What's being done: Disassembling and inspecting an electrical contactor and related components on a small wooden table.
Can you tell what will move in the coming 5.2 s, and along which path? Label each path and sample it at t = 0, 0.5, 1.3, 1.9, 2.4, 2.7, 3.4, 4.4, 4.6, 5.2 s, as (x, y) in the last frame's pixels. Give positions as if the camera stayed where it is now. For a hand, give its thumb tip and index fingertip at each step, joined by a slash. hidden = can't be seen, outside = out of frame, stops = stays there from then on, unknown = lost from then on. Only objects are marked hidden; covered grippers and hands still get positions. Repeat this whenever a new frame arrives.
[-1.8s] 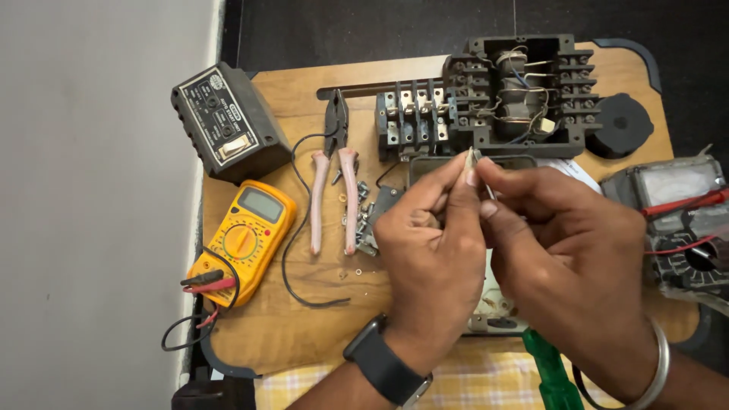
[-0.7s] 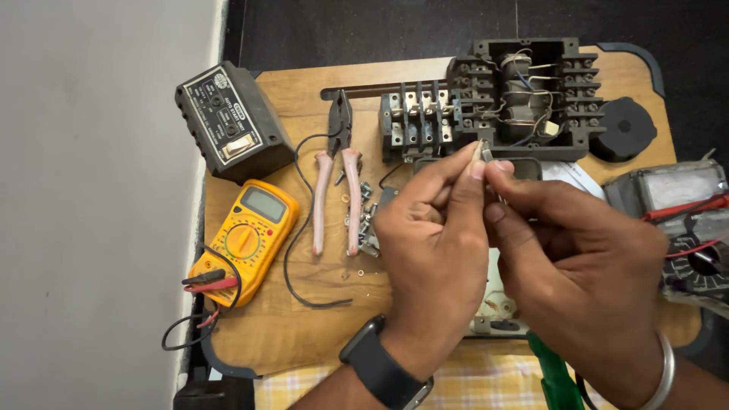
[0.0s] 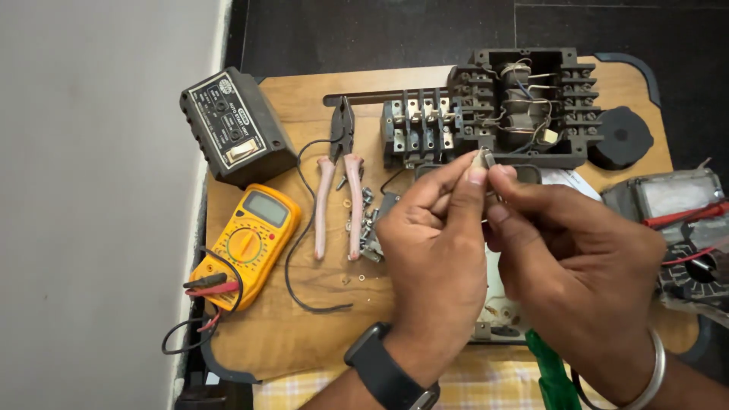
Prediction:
green-handled screwdriver: (535, 338) (540, 344) (540, 344) (531, 346) (539, 341) (540, 343) (551, 325) (553, 268) (557, 270) (604, 265)
small flat metal contact plate: (480, 162) (477, 166) (480, 156) (479, 164) (483, 163) (480, 163) (496, 163) (517, 167) (528, 184) (483, 191)
left hand: (476, 170)/(489, 153) (479, 178)/(483, 156) (474, 169)/(484, 147) (475, 174)/(489, 151) (483, 178)/(490, 156) (478, 177)/(485, 153) (488, 177)/(497, 153) (500, 187)/(509, 149) (503, 180)/(513, 165) (469, 190)/(469, 224)
right hand: (500, 206)/(496, 176) (498, 207)/(486, 181) (498, 207)/(488, 181) (500, 208)/(493, 184) (504, 202)/(494, 175) (500, 207)/(491, 183) (516, 186)/(504, 157) (555, 180)/(531, 196) (549, 186)/(534, 207) (560, 159)/(541, 189)

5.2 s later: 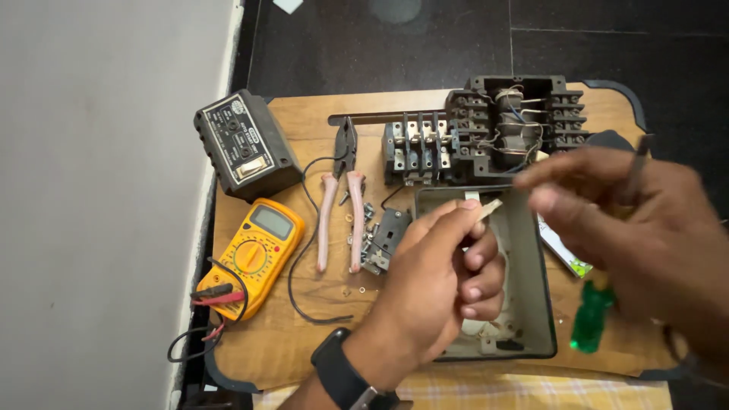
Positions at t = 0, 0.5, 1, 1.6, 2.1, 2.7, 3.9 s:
green-handled screwdriver: (599, 280) (592, 287) (582, 275) (698, 309) (723, 304) (722, 304) (571, 258)
small flat metal contact plate: (489, 210) (502, 205) (504, 214) (411, 162) (410, 152) (410, 151) (414, 159)
left hand: (475, 208)/(475, 239) (487, 189)/(485, 200) (502, 214)/(505, 227) (411, 167)/(414, 182) (411, 146)/(412, 169) (411, 152)/(398, 189) (326, 214)/(327, 197)
right hand: (558, 181)/(540, 207) (522, 199)/(528, 225) (509, 186)/(507, 214) (480, 226)/(493, 250) (479, 227)/(494, 247) (482, 223)/(494, 241) (581, 170)/(565, 184)

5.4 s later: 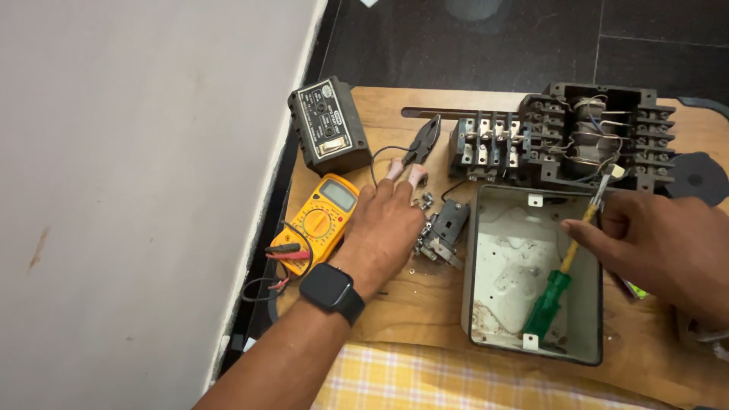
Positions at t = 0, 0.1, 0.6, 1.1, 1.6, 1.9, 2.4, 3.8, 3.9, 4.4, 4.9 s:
green-handled screwdriver: (568, 260) (571, 260) (607, 277) stops
small terminal screw with washer: hidden hidden hidden (488, 224) (538, 243) (546, 240) (542, 247) hidden hidden hidden hidden
left hand: (401, 226)/(404, 223) (404, 223)/(405, 222) (415, 223)/(415, 220) (486, 231)/(485, 232) (526, 242)/(522, 249) (543, 254)/(539, 265) (533, 245)/(535, 246) (579, 247)/(545, 267) (530, 215)/(536, 216) (427, 210)/(424, 208) (429, 214)/(428, 212)
right hand: (571, 232)/(620, 252) (571, 232)/(625, 251) (567, 231)/(606, 246) (560, 234)/(553, 226) (550, 227)/(549, 255) (558, 227)/(553, 249) (550, 245)/(545, 258) (548, 262)/(560, 267) (548, 252)/(559, 258) (575, 221)/(571, 221) (578, 214)/(578, 207)

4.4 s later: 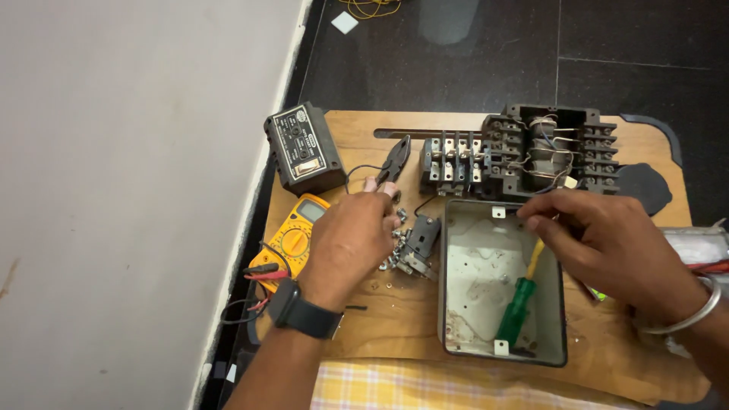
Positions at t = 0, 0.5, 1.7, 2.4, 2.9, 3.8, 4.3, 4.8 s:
green-handled screwdriver: (533, 264) (533, 264) (533, 264) (533, 264) (533, 264) (546, 258) (665, 232) (658, 269)
black terminal block with metal contacts: (454, 162) (454, 162) (454, 162) (454, 162) (454, 162) (459, 161) (538, 242) (564, 310)
left hand: (393, 218)/(390, 217) (395, 222)/(394, 220) (409, 211)/(400, 208) (416, 200)/(406, 181) (387, 164)/(380, 182) (429, 184)/(432, 139) (484, 264)/(486, 195) (496, 282)/(481, 207)
right hand: (528, 223)/(525, 223) (530, 216)/(530, 210) (527, 214)/(528, 206) (681, 120)/(634, 166) (625, 131)/(615, 145) (532, 200)/(541, 198) (648, 112)/(620, 151) (591, 156)/(582, 192)

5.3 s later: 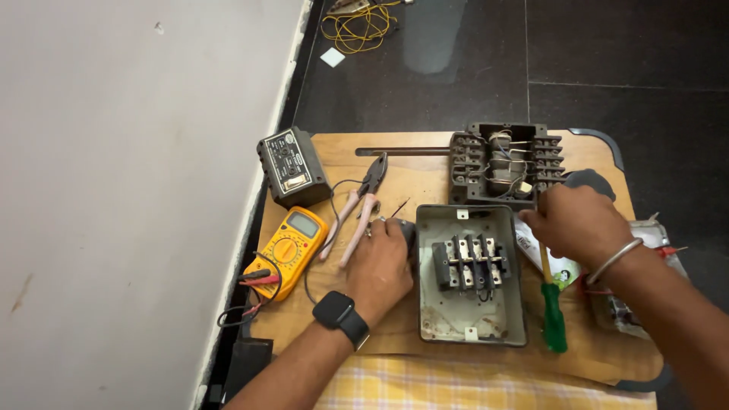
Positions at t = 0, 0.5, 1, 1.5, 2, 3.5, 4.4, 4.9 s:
grey switch plate assembly: (406, 232) (405, 225) (497, 246) (494, 249) stops
pink-handled pliers: (363, 197) (363, 197) (363, 197) (363, 197) (364, 193) (343, 132) (386, 134) (396, 176)
loose black wire: (334, 232) (334, 232) (334, 232) (334, 232) (334, 232) (340, 165) (374, 166) (354, 159)
bunch of small screws and washers: (373, 233) (373, 233) (373, 233) (373, 233) hidden (375, 269) (388, 286) (399, 295)
left hand: (400, 264)/(392, 228) (419, 255)/(394, 205) (456, 274)/(487, 235) (475, 284)/(497, 229) (389, 247)/(389, 230) (311, 173)/(322, 180) (353, 170)/(353, 170) (369, 209)/(369, 196)
right hand: (523, 214)/(546, 234) (514, 204)/(534, 208) (503, 203)/(517, 202) (493, 212)/(510, 208) (500, 212)/(516, 211) (370, 258)/(349, 233) (383, 240)/(380, 221) (421, 362)/(424, 312)

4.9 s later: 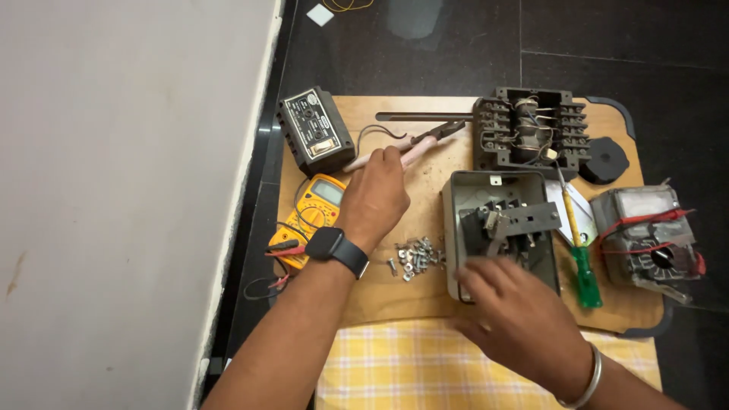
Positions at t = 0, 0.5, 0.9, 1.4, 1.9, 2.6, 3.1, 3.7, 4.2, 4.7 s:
open grey metal enclosure box: (500, 237) (515, 239) (514, 230) stops
bunch of small screws and washers: (417, 257) (417, 257) (414, 252) (404, 247) (395, 248) (477, 234) (533, 271) (520, 278) (509, 285) (509, 285)
left hand: (393, 177)/(392, 164) (418, 211)/(419, 196) (397, 263)/(379, 239) (396, 251)/(394, 231) (382, 248)/(382, 229) (389, 228)/(405, 228) (496, 251)/(496, 247) (399, 248)/(395, 240) (398, 250)/(395, 234) (387, 219)/(381, 210)
right hand: (458, 323)/(461, 276) (525, 326)/(507, 304) (420, 263)/(434, 225) (415, 256)/(402, 228) (397, 249)/(397, 241) (472, 246)/(467, 238) (522, 279)/(509, 258) (451, 303)/(439, 280) (410, 247)/(412, 225) (399, 262)/(391, 251)

